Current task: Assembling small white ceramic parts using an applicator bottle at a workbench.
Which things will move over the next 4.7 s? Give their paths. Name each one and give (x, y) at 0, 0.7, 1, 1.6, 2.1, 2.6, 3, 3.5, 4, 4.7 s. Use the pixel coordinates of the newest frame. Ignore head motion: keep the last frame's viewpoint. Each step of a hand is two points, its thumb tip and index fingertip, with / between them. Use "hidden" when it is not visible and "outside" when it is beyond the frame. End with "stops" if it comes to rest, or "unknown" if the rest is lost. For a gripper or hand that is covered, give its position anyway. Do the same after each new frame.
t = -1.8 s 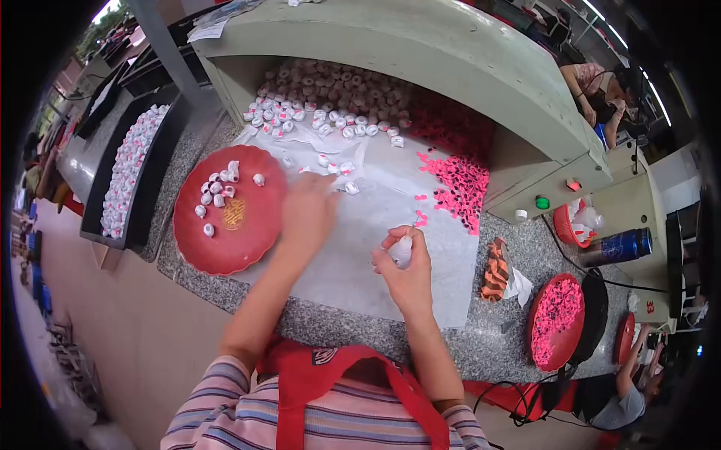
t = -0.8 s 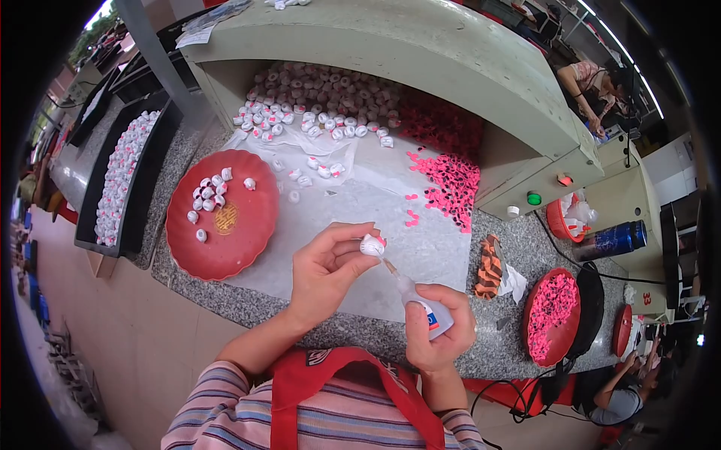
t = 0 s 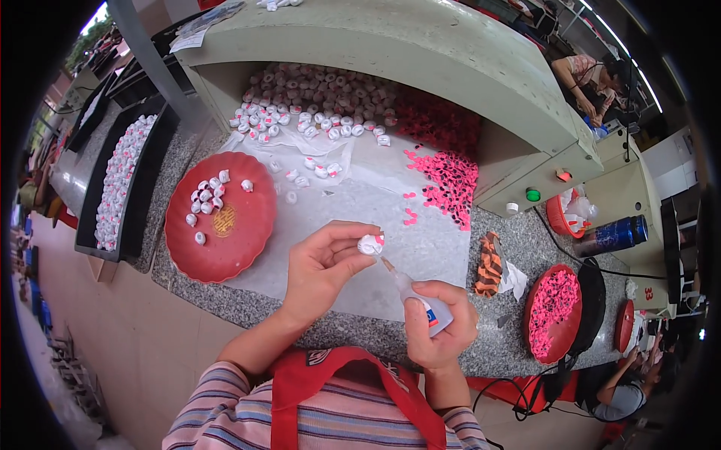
translucent glue applicator bottle: (424, 306) (426, 309) (427, 299) (431, 227) (429, 265) (424, 278) (423, 274) (414, 268) (389, 255) (384, 257)
small white ceramic part: (371, 244) (370, 244) (370, 245) (363, 242) (380, 249) (381, 254) (376, 246) (370, 256) (347, 250) (224, 177)
small white ceramic part: (333, 169) (333, 169) (333, 169) (333, 169) (333, 169) (333, 169) (333, 169) (333, 169) (333, 169) (348, 197)
left hand: (368, 260)/(369, 228) (365, 260)/(367, 227) (365, 261)/(367, 229) (361, 256)/(361, 230) (374, 258)/(379, 235) (375, 264)/(381, 244) (369, 255)/(374, 233) (362, 265)/(368, 244) (342, 258)/(343, 242) (329, 173)/(332, 161)
right hand: (410, 298)/(423, 286) (413, 302)/(423, 290) (417, 299)/(426, 284) (420, 226)/(429, 219) (389, 263)/(395, 257) (387, 264)/(394, 251) (388, 263)/(393, 251) (379, 263)/(382, 254) (354, 256)/(353, 245) (359, 261)/(374, 243)

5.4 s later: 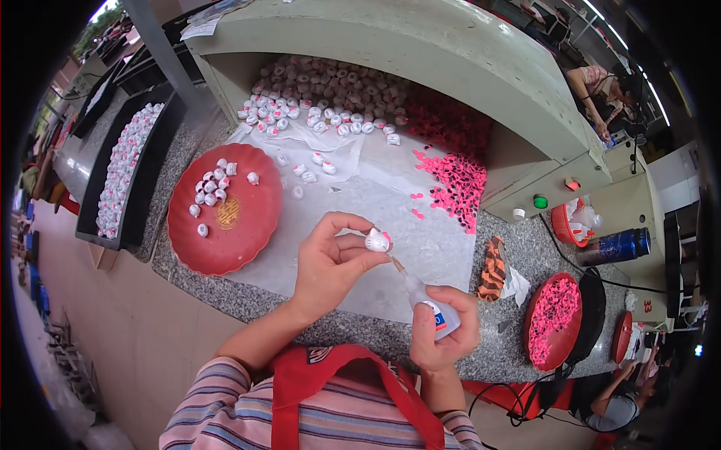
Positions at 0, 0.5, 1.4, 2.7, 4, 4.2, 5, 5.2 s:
translucent glue applicator bottle: (429, 307) (425, 311) (433, 310) (440, 224) (432, 281) (426, 274) (436, 271) (413, 258)
small white ceramic part: (377, 241) (378, 247) (377, 246) (367, 242) (391, 265) (386, 260) (389, 264) (369, 252)
tiny pink and black insert: (417, 213) (417, 213) (417, 213) hidden (396, 270) (391, 263) hidden hidden
left hand: (378, 256)/(370, 225) (378, 261)/(372, 233) (374, 263)/(368, 231) (367, 257)/(367, 227) (382, 270)/(391, 255) (378, 265)/(385, 249) (381, 273)/(388, 252) (365, 259)/(370, 241)
right hand: (420, 306)/(435, 290) (413, 302)/(428, 290) (422, 304)/(436, 294) (422, 220)/(428, 216) (396, 276)/(404, 260) (391, 270)/(400, 256) (399, 267)/(401, 258) (378, 252)/(381, 248)

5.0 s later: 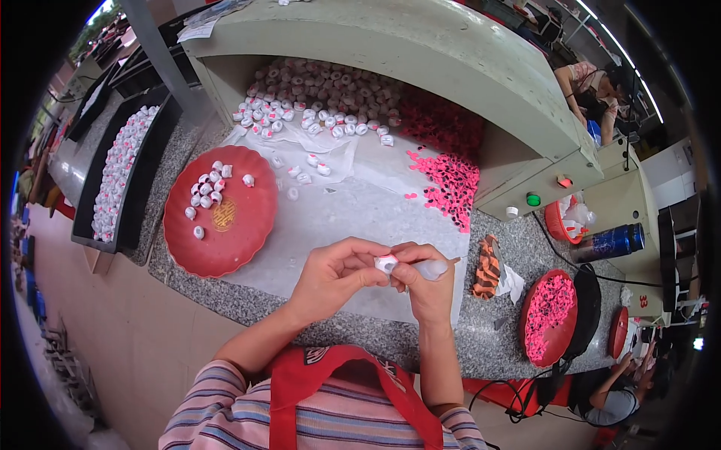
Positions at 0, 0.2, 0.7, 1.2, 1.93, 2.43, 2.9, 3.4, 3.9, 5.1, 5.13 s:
translucent glue applicator bottle: (431, 269) (408, 257) (393, 253) (432, 276) (428, 308) (434, 307) (437, 310) (441, 301) (423, 197) (365, 246) (365, 250)
small white ceramic part: (385, 263) (366, 251) (238, 173) stops
small white ceramic part: (323, 170) (323, 170) (350, 200) (379, 234) (383, 247) (382, 246) (380, 244) (378, 245) (353, 244) (332, 210) (334, 211)
left hand: (377, 272)/(384, 251) (361, 258)/(366, 241) (331, 177)/(321, 166) (376, 249)/(382, 225) (379, 261)/(384, 231) (375, 262)/(379, 231) (372, 258)/(378, 229) (370, 260)/(376, 230) (349, 259)/(353, 232) (330, 220)/(325, 195) (319, 220)/(314, 195)
right hand: (395, 265)/(397, 257) (374, 251)/(377, 247) (364, 248)/(372, 241) (422, 279)/(438, 261) (418, 298)/(431, 288) (423, 300)/(433, 293) (426, 300)/(437, 293) (428, 295)/(438, 285) (416, 200)/(426, 199) (358, 259)/(367, 248) (349, 258)/(356, 248)

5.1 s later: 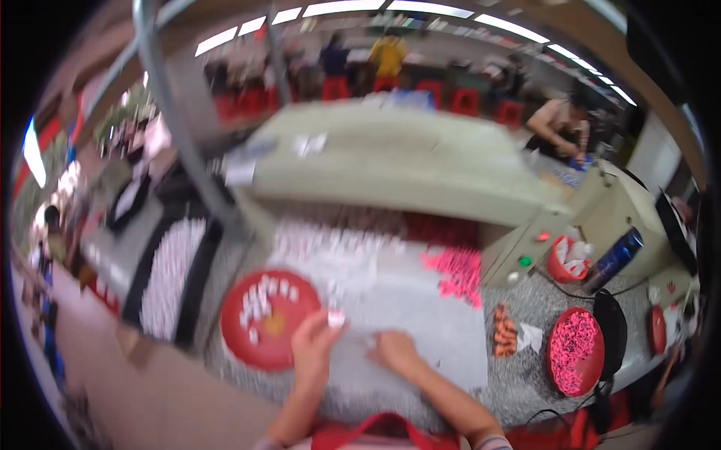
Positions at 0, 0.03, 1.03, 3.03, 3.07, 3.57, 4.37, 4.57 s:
translucent glue applicator bottle: (372, 342) (373, 345) (489, 361) (426, 333) (425, 335) (420, 338) (426, 274) (422, 289)
small white ceramic part: (336, 319) (335, 319) (442, 336) (381, 332) (379, 333) (372, 338) (294, 333) (284, 338)
bunch of pink and black inserts: hidden hidden hidden hidden hidden hidden (422, 264) (422, 283)
left hand: (336, 327)/(328, 309) (328, 328)/(320, 311) (439, 356)/(445, 335) (393, 335)/(394, 325) (391, 336)/(393, 326) (386, 340)/(388, 330) (298, 332)/(295, 324) (283, 332)/(282, 324)
right hand: (368, 353)/(374, 343) (362, 354)/(365, 345) (454, 359)/(461, 353) (407, 329)/(404, 324) (406, 329)/(402, 325) (400, 337)/(395, 333) (419, 278)/(421, 267) (424, 292)/(425, 280)

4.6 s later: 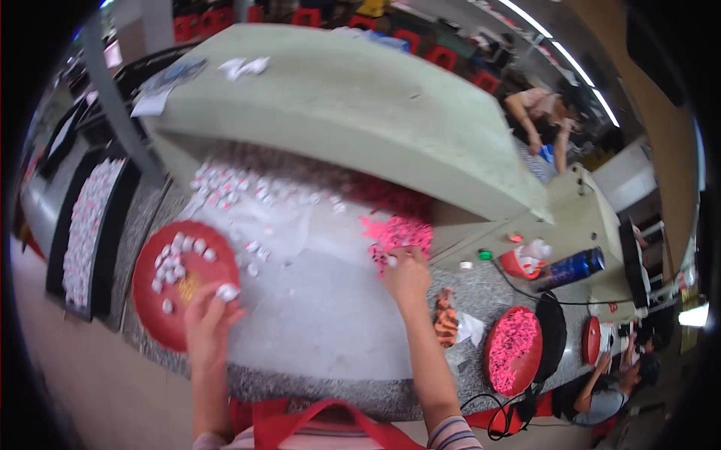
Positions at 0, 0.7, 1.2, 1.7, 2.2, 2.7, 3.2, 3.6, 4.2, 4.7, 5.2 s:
translucent glue applicator bottle: (392, 261) (351, 330) (359, 321) (414, 329) (411, 374) (410, 375) (412, 378) (415, 378) (420, 358) (381, 298) (407, 337)
small white ceramic part: (228, 292) (315, 321) (199, 255) hidden hidden hidden hidden hidden hidden hidden hidden
small white ceramic part: (270, 231) (270, 231) (305, 261) (350, 299) (363, 315) (366, 317) (362, 317) (357, 315) (352, 313) (331, 302) (363, 320)
tiny pink and black insert: hidden hidden hidden hidden hidden hidden hidden (382, 309) (382, 309) (376, 321) (370, 332)
bunch of pink and black inserts: (394, 254) (392, 274) stops
left hand: (226, 296)/(227, 284) (308, 329)/(308, 316) (264, 230)/(257, 223) (349, 306)/(352, 278) (364, 328)/(363, 301) (364, 329)/(366, 306) (361, 332)/(361, 303) unknown
right hand: (393, 264)/(397, 251) (319, 331)/(320, 322) (338, 323)/(349, 307) (403, 338)/(413, 316) (404, 370)/(412, 358) (401, 367)/(410, 358) (402, 368)/(415, 361) (404, 369)/(418, 364) (413, 353)/(418, 343) (377, 301)/(383, 294) (375, 332)/(378, 327)

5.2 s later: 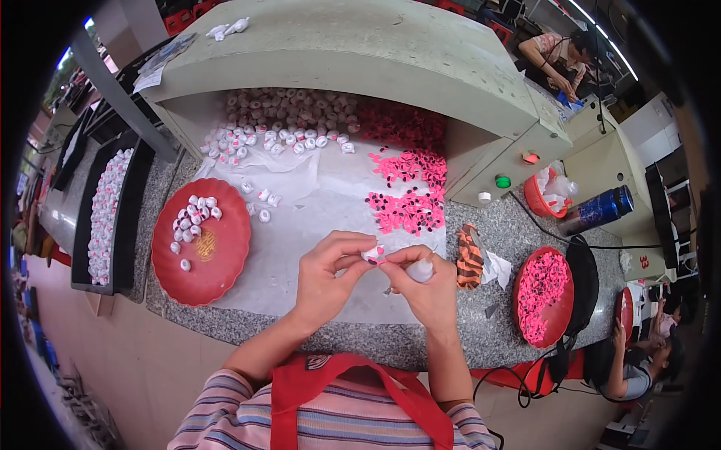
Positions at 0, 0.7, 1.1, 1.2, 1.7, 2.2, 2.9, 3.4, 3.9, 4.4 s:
translucent glue applicator bottle: (419, 270) (413, 272) (416, 272) (416, 273) (347, 252) (376, 266) (398, 278) (412, 273) (443, 277) (440, 288)
small white ceramic part: (373, 254) (374, 252) (380, 256) (378, 265) (310, 254) hidden hidden hidden hidden hidden
small white ceramic part: hidden hidden hidden hidden hidden hidden hidden (302, 185) (374, 252) (376, 256)
red scalloped plate with gold emblem: (201, 242) (201, 242) (201, 242) (201, 242) (201, 242) (198, 244) (187, 234) stops
left hand: (365, 264)/(371, 241) (370, 260)/(374, 240) (369, 263)/(369, 238) (368, 272)/(369, 247) (301, 260)/(300, 246) (267, 214)/(259, 206) (297, 199)/(287, 184) (307, 193)/(306, 181) (361, 252)/(375, 233) (373, 267)/(374, 237)
right hand: (384, 266)/(388, 260) (382, 261)/(386, 250) (381, 265)/(387, 251) (381, 271)/(386, 256) (316, 260)/(323, 253) (357, 268)/(366, 251) (378, 279)/(382, 262) (395, 275)/(407, 252) (442, 276)/(445, 256) (429, 291)/(446, 268)

